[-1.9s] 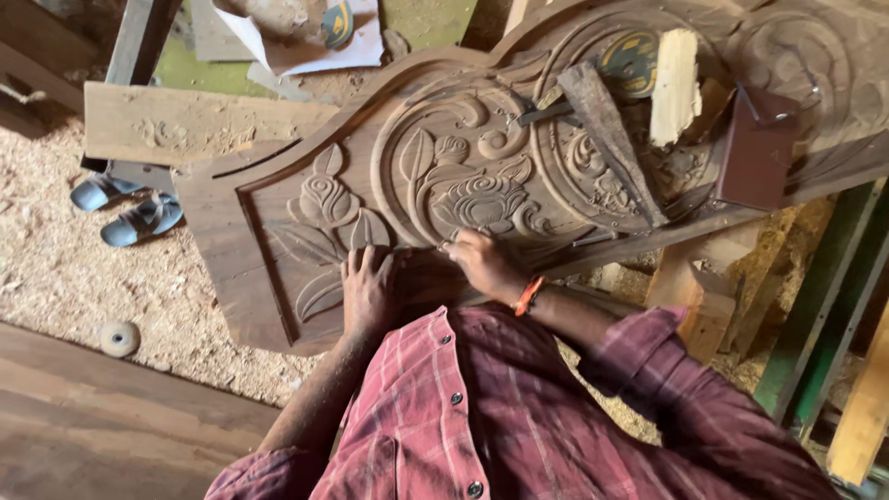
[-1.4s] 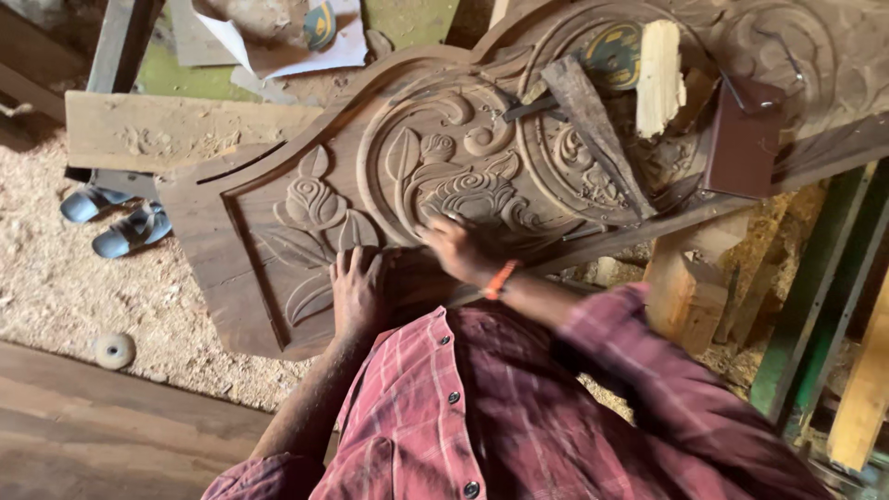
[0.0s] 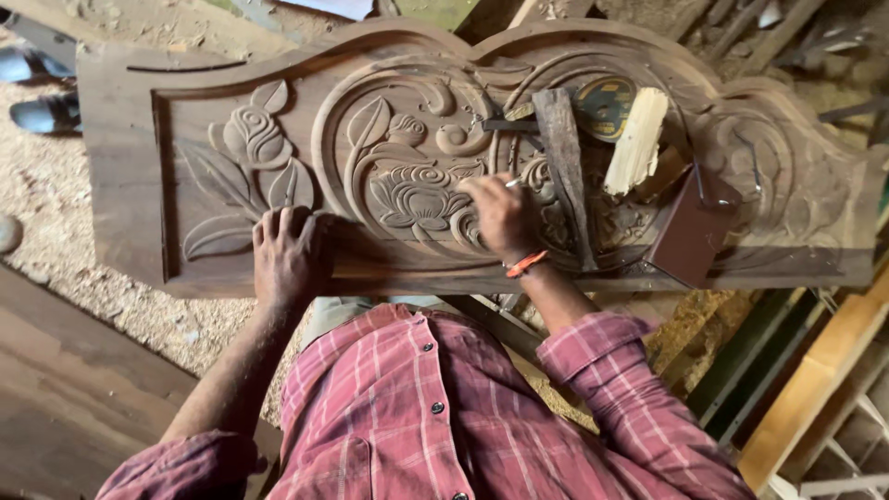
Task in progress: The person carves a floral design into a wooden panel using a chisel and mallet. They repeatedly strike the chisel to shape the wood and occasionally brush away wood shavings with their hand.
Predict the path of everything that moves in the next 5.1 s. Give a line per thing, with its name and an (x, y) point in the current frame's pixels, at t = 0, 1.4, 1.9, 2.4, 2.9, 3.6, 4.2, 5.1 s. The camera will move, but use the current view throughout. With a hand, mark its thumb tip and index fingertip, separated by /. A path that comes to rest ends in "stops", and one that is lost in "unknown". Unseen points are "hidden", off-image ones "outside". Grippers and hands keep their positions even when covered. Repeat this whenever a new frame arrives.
dark wooden mallet stick: (565, 169) (565, 169) (565, 169) (570, 161) (519, 161) (325, 175) (336, 144) (381, 124)
thin metal chisel: hidden hidden hidden (356, 205) (371, 203) hidden hidden (395, 165)
small folded sandpaper piece: (465, 186) (428, 154) (453, 179) (471, 237) stops
left hand: (328, 238)/(320, 217) (331, 238)/(328, 215) (316, 236)/(316, 217) (352, 203)/(346, 208) (370, 201)/(359, 196) (383, 193)/(374, 183) (375, 166)/(375, 172) (392, 152)/(385, 153)
right hand: (474, 186)/(459, 182) (433, 167)/(418, 162) (465, 182)/(456, 176) (564, 195)/(602, 154) (521, 204)/(536, 151) (355, 166)/(308, 165) (398, 125)/(347, 118) (434, 134)/(397, 95)

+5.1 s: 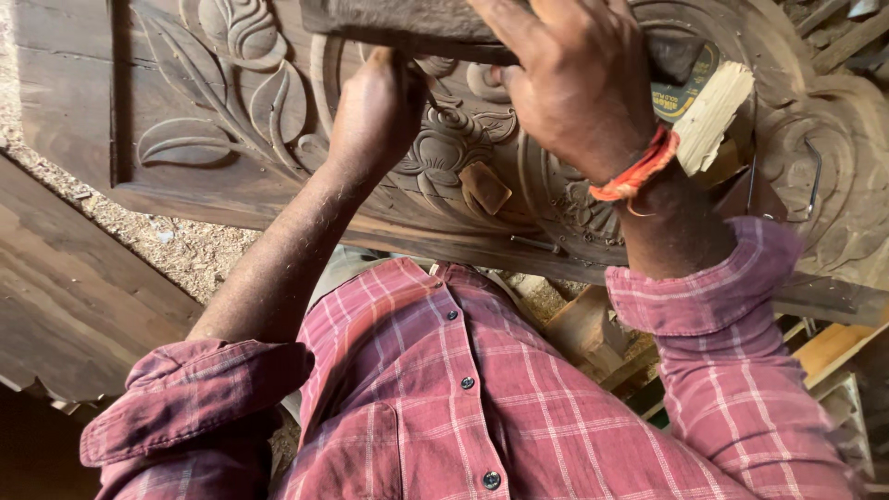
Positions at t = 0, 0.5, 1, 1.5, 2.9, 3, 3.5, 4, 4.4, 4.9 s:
dark wooden mallet stick: (479, 28) (601, 118) (577, 157) (601, 152) (605, 119) (573, 122) (605, 116) (581, 107) (594, 95) (587, 84)
thin metal chisel: (421, 86) (390, 91) (462, 74) (498, 98) (500, 91) (497, 87) (494, 77) (491, 70) (492, 64) (488, 59)
left hand: (423, 69)/(413, 67) (402, 82)/(383, 68) (466, 84)/(479, 61) (477, 103)/(502, 98) (461, 96)/(480, 90) (462, 94)/(481, 87) (456, 92)/(474, 86) (454, 84)/(472, 77) (453, 79)/(469, 72) (454, 71)/(467, 70)
right hand: (503, 62)/outside (575, 156)/(602, 101) (560, 204)/(581, 156) (570, 198)/(603, 155) (562, 163)/(612, 116) (553, 165)/(596, 117) (569, 150)/(620, 98) (570, 145)/(616, 82) (578, 133)/(613, 66) (574, 128)/(614, 52)

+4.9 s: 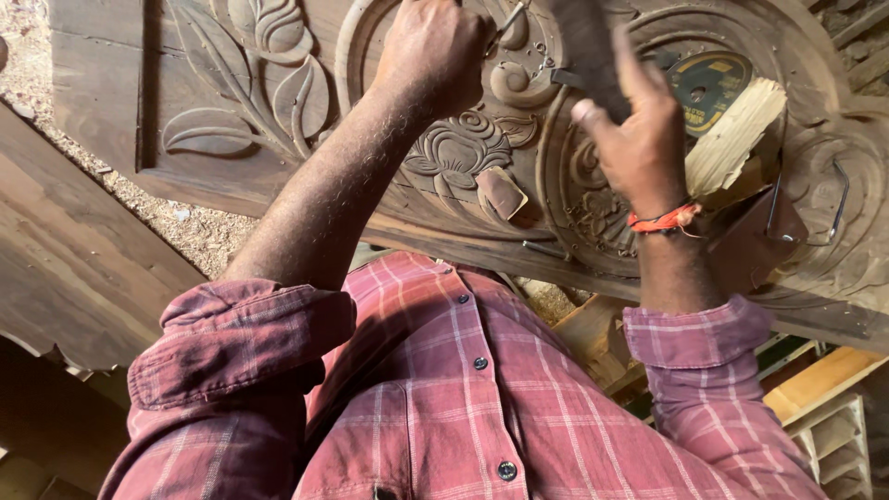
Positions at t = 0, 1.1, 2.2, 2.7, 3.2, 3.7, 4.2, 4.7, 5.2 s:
dark wooden mallet stick: (594, 62) (597, 25) (523, 12) (489, 11) (447, 9) (463, 50) (580, 145) (592, 184) (583, 174)
thin metal chisel: (493, 40) hidden (423, 37) (409, 51) (398, 75) (398, 63) (397, 51) (465, 57) (480, 68)
left hand: (458, 53)/(472, 51) (443, 37)/(443, 27) (415, 39)/(418, 41) (408, 54)/(404, 47) (404, 75)/(392, 75) (411, 90)/(389, 96) (401, 64)/(388, 39) (460, 72)/(458, 48) (472, 82)/(473, 64)
right hand: (580, 111)/(623, 30) (567, 52)/(575, 7) (521, 36)/(543, 8) (512, 12)/outside (500, 11)/outside (489, 47)/(431, 15) (558, 184)/(565, 146) (570, 223)/(579, 199) (564, 211)/(578, 173)

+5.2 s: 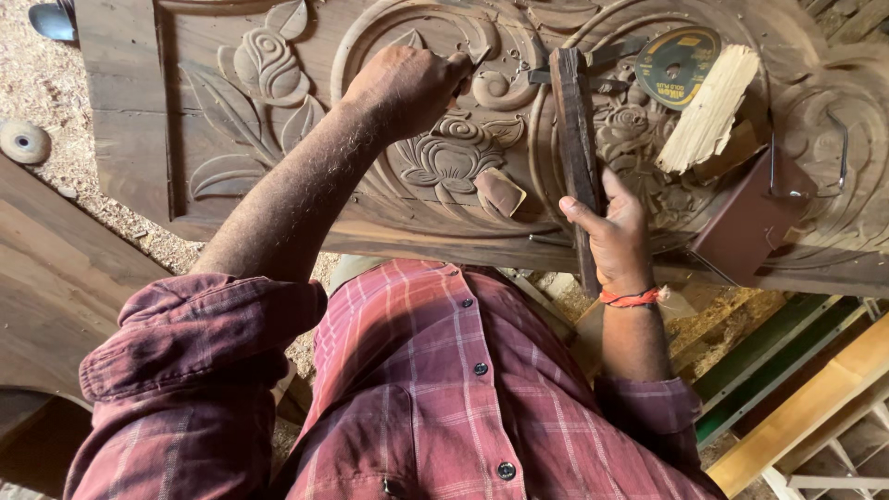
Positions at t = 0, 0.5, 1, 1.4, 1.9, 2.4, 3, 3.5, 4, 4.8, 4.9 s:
dark wooden mallet stick: (578, 160) (575, 156) (571, 157) (577, 146) (570, 117) (565, 124) (561, 125) (543, 139) (520, 154) (523, 187) (541, 186)
thin metal chisel: (460, 78) (464, 80) (465, 79) (476, 83) (473, 91) (470, 96) (465, 102) (459, 109) (457, 119) (486, 113) (492, 112)
left hand: (454, 92)/(453, 75) (452, 90)/(451, 81) (451, 87)/(454, 74) (459, 85)/(461, 80) (460, 94)/(463, 88) (456, 95)/(462, 89) (455, 97)/(459, 95) (449, 100)/(458, 100) (446, 110)/(456, 108) (444, 116)/(447, 110) (447, 97)/(447, 90)
right hand: (563, 200)/(574, 159) (560, 199)/(572, 154) (557, 201)/(566, 160) (560, 190)/(577, 141) (541, 175)/(590, 125) (545, 176)/(587, 125) (537, 175)/(583, 128) (523, 187)/(567, 145) (498, 201)/(548, 168) (490, 227)/(526, 201) (504, 226)/(542, 202)

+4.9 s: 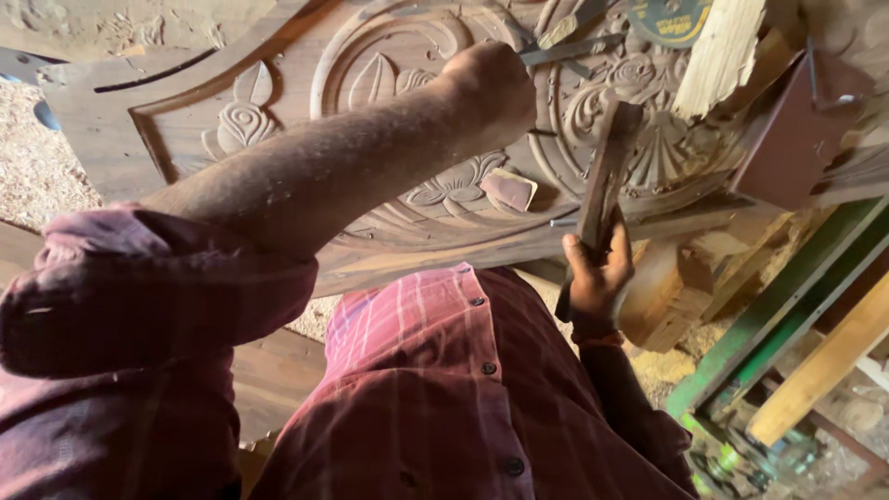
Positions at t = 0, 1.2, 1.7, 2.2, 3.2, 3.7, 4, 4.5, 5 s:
dark wooden mallet stick: (601, 194) (586, 160) (586, 160) (586, 160) (586, 160) (586, 160) (586, 160) (586, 160) (584, 152)
thin metal chisel: (531, 131) (310, 180) (316, 182) (322, 188) (311, 176) (303, 177) (317, 148) (390, 130) (432, 96)
small folded sandpaper piece: (508, 189) (489, 193) (459, 157) (415, 160) (390, 173) (446, 202) (493, 211) stops
left hand: (482, 129)/(479, 121) (326, 192)/(302, 174) (329, 195)/(306, 178) (329, 193)/(306, 173) (323, 189)/(300, 170) (312, 195)/(296, 178) (324, 152)/(323, 146) (393, 127)/(383, 128) (439, 102)/(437, 89)
right hand: (570, 240)/(603, 204) (497, 207)/(507, 179) (462, 173)/(450, 162) (422, 173)/(395, 164) (409, 187)/(389, 182) (462, 220)/(449, 222) (494, 222)/(490, 207) (583, 191)/(614, 136) (584, 188)/(622, 132)

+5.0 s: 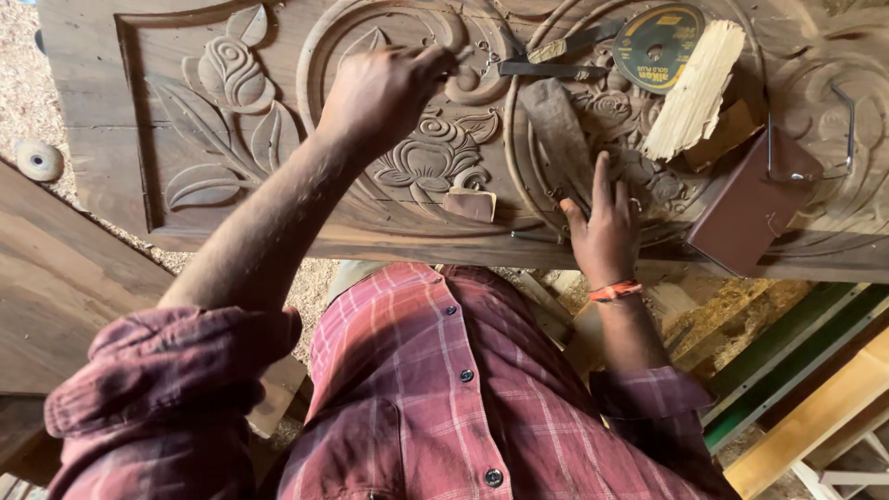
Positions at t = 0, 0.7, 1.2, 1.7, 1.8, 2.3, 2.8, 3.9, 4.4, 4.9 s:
dark wooden mallet stick: (568, 160) (602, 164) (594, 152) (580, 143) (550, 139) (588, 122) (558, 121) (562, 91) (581, 78) (560, 76)
thin metal chisel: (438, 72) (480, 94) (487, 100) (490, 117) (484, 118) (492, 106) (493, 98) (491, 78) (488, 69) (486, 66)
left hand: (443, 79)/(444, 68) (466, 87)/(476, 82) (471, 93)/(490, 86) (475, 107)/(481, 102) (478, 107)/(478, 102) (471, 103)/(481, 96) (468, 99)/(477, 93) (452, 84)/(468, 81) (448, 82)/(464, 75) (445, 82)/(461, 69)
right hand: (562, 200)/(606, 152) (570, 207)/(584, 196) (563, 199)/(582, 175) (545, 188)/(572, 171) (533, 186)/(573, 163) (545, 170)/(575, 146) (539, 165)/(576, 135) (545, 144)/(571, 108) (552, 123)/(577, 83) (550, 121)/(581, 69)

